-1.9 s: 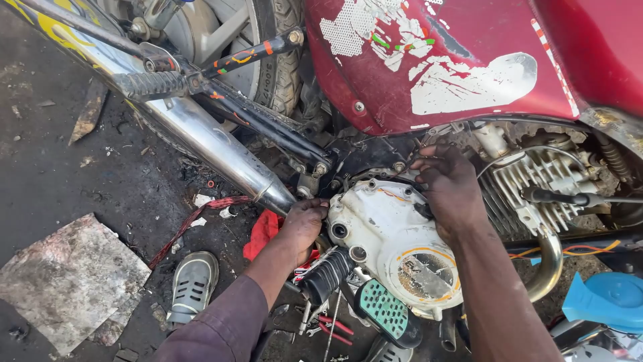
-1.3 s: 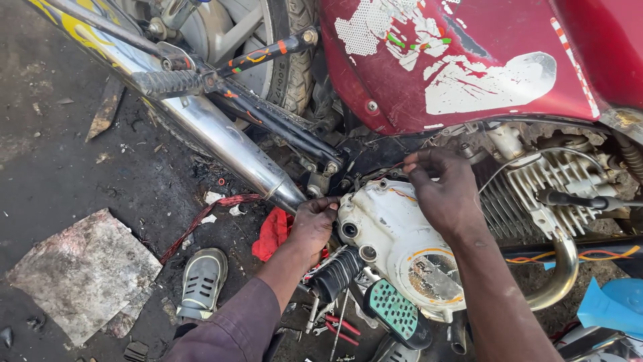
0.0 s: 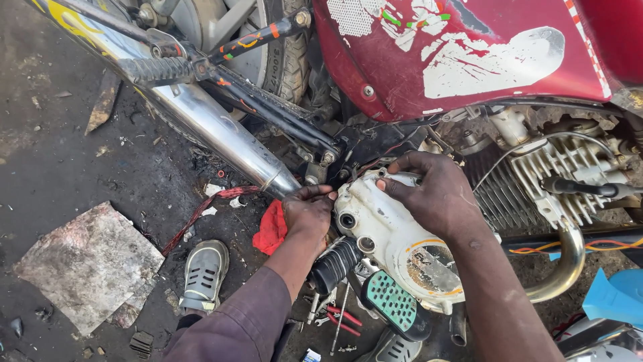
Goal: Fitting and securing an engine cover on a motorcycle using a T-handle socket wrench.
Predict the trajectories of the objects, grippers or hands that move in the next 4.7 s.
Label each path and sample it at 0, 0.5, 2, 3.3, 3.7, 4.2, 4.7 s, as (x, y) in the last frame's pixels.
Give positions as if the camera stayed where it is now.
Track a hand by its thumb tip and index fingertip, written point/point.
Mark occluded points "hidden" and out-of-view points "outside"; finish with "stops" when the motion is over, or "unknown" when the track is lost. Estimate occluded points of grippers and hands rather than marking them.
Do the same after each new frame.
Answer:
white metal engine cover: (400, 235) (399, 236) (426, 251) (437, 251) (431, 248) (424, 243) (429, 247)
left hand: (338, 196)/(334, 189) (335, 203)/(344, 195) (401, 278)/(373, 236) (401, 321)/(409, 302) (405, 309)/(402, 275) (411, 321)/(403, 244) (411, 321)/(413, 247)
right hand: (382, 183)/(388, 171) (376, 189)/(389, 172) (526, 258)/(492, 238) (499, 259)/(493, 256) (491, 258)/(486, 259) (614, 158)/(599, 216) (538, 191)/(538, 225)

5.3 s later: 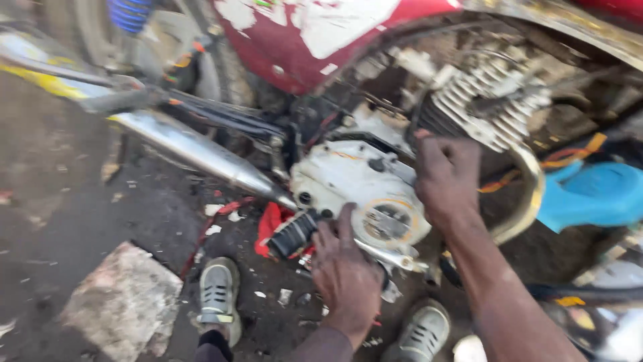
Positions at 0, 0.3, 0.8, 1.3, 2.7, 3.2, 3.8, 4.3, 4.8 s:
white metal engine cover: (362, 197) (360, 194) (362, 189) (361, 186) (362, 183) (366, 184) stops
left hand: (363, 259)/(352, 205) (367, 265)/(351, 204) (357, 255)/(342, 208) (359, 253)/(342, 210) (319, 163)/(300, 186) (323, 161)/(288, 172) (322, 159)/(306, 160) (286, 169)/(293, 166) (299, 171)/(298, 163)
right hand: (425, 138)/(440, 170) (396, 150)/(420, 171) (385, 194)/(426, 195) (382, 201)/(424, 192) (391, 186)/(427, 194) (400, 180)/(431, 188) (402, 184)/(431, 194) (401, 183)/(433, 186) (402, 183)/(427, 183)

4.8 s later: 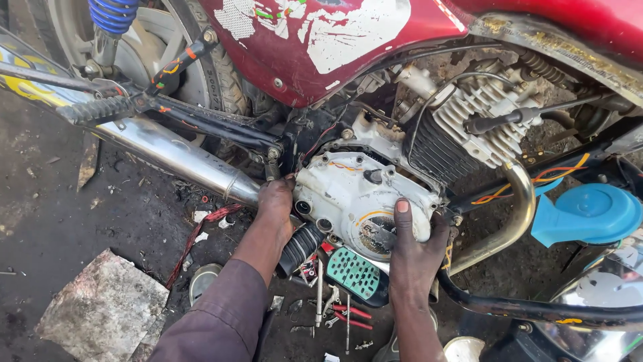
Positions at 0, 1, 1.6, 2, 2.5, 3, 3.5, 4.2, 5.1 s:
left hand: (294, 183)/(293, 175) (294, 166)/(295, 177) (300, 185)/(298, 180) (297, 186)/(296, 184) (303, 193)/(299, 184) (304, 193)/(301, 187) (300, 191)/(297, 183) (301, 194)/(286, 196) (295, 196)/(291, 213)
right hand: (405, 204)/(426, 201) (396, 193)/(431, 203) (394, 190)/(432, 200) (397, 192)/(428, 203) (398, 197)/(432, 209) (399, 196)/(429, 206) (401, 202)/(432, 212) (400, 200)/(432, 207) (401, 202)/(436, 214)

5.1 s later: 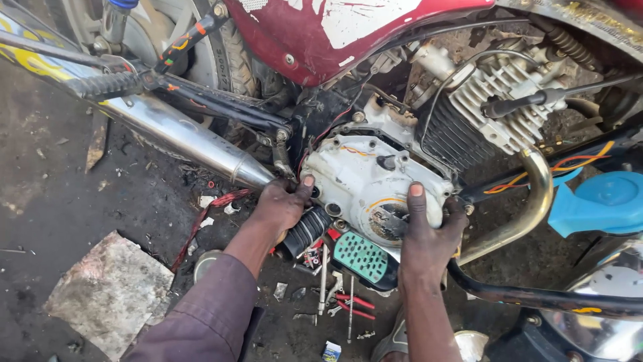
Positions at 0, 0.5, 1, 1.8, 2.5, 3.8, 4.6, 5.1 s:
white metal engine cover: (378, 189) (379, 190) (377, 186) (378, 184) (377, 182) (353, 196) (351, 217) (354, 209)
left hand: (304, 178)/(299, 195) (315, 179)/(313, 200) (321, 187)/(295, 181) (313, 195)/(294, 180) (323, 173)/(310, 187) (308, 194)/(302, 188) (295, 207)/(305, 170) (305, 193)/(303, 173)
right hand: (415, 183)/(449, 198) (421, 186)/(447, 197) (420, 183)/(446, 194) (422, 183)/(442, 190) (419, 182)/(438, 193) (298, 176)/(329, 149) (291, 191)/(317, 164) (290, 186)/(320, 162)

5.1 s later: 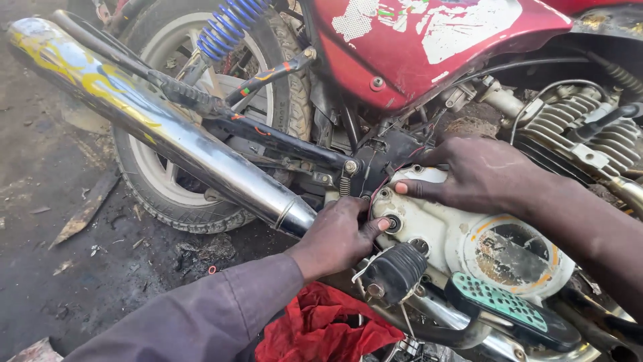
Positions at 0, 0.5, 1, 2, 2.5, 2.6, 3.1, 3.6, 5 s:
white metal engine cover: (468, 233) (474, 234) (486, 228) (472, 226) stops
left hand: (390, 222)/(375, 211) (397, 214)/(372, 200) (439, 231)/(433, 170) (410, 207)/(395, 148) (380, 192)/(382, 158) (378, 192)/(382, 159) (373, 192)/(380, 169) (365, 192)/(382, 190) (392, 235)/(387, 195)
right hand: (393, 189)/(413, 178) (444, 146)/(445, 129) (628, 245)/(563, 213) (506, 215)/(539, 208) (506, 215)/(530, 200) (506, 216)/(529, 196) (508, 216)/(528, 206) (505, 213)/(529, 205) (471, 222)/(498, 175)

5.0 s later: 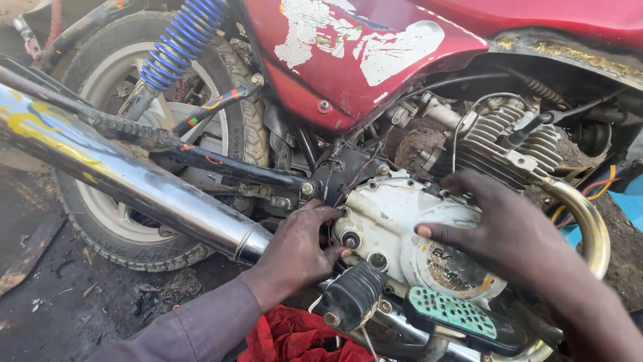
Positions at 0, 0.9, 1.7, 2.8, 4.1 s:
white metal engine cover: (418, 237) (418, 232) (422, 236) (458, 192) (435, 193)
left hand: (349, 254)/(342, 213) (365, 252)/(348, 214) (367, 255)/(346, 214) (463, 227)/(389, 207) (410, 173)/(358, 236)
right hand: (418, 235)/(440, 186) (429, 210)/(440, 189) (566, 227)/(573, 195) (504, 133)/(516, 222) (480, 164)/(480, 217)

